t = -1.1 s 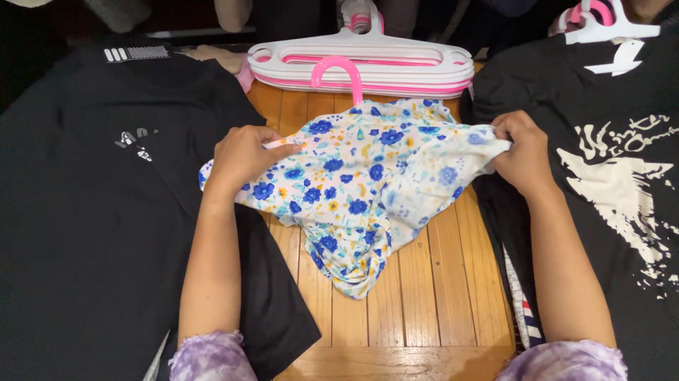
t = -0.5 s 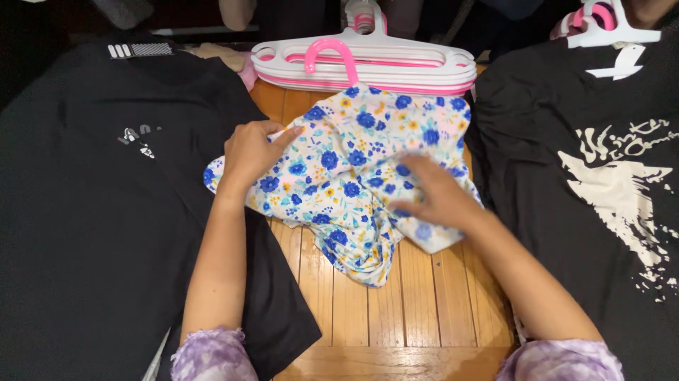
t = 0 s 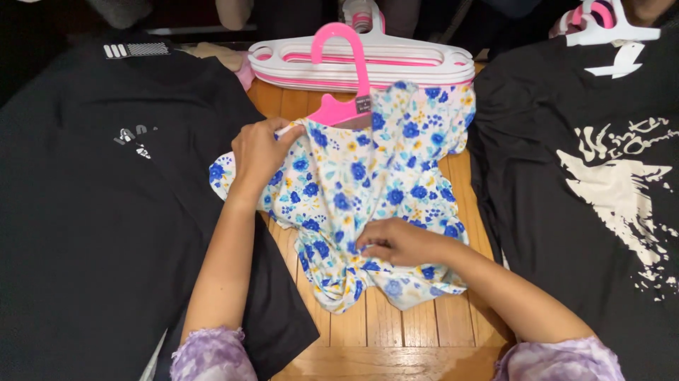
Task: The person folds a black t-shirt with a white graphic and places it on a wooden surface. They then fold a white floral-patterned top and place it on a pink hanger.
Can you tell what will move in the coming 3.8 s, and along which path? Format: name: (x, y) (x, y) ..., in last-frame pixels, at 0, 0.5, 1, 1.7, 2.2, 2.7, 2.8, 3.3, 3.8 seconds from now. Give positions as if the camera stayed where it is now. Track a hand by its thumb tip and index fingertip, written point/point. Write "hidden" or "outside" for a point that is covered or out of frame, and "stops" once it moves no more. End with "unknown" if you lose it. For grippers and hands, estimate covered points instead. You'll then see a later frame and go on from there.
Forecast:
white top with blue floral pattern: (355, 196) (366, 184) (367, 196) (371, 204) (369, 214) (365, 162) (363, 161) (356, 193) (354, 196)
pink plastic hanger: (348, 106) (334, 102) (353, 115) (400, 112) (372, 151) (455, 79) (446, 77) (372, 92) (371, 95)
left hand: (301, 129)/(291, 131) (283, 124)/(276, 122) (295, 130)/(288, 125) (312, 131)/(310, 107) (330, 127)/(328, 122) (297, 178)/(309, 151) (278, 177)/(290, 154) (241, 159)/(232, 157) (263, 182)/(246, 174)
right hand: (363, 252)/(362, 250) (486, 118)/(509, 103) (496, 132)/(500, 116) (459, 142)/(462, 127) (436, 156)/(437, 146) (487, 123)/(496, 105) (482, 119)/(488, 102) (424, 108)/(427, 93) (465, 181)/(473, 188)

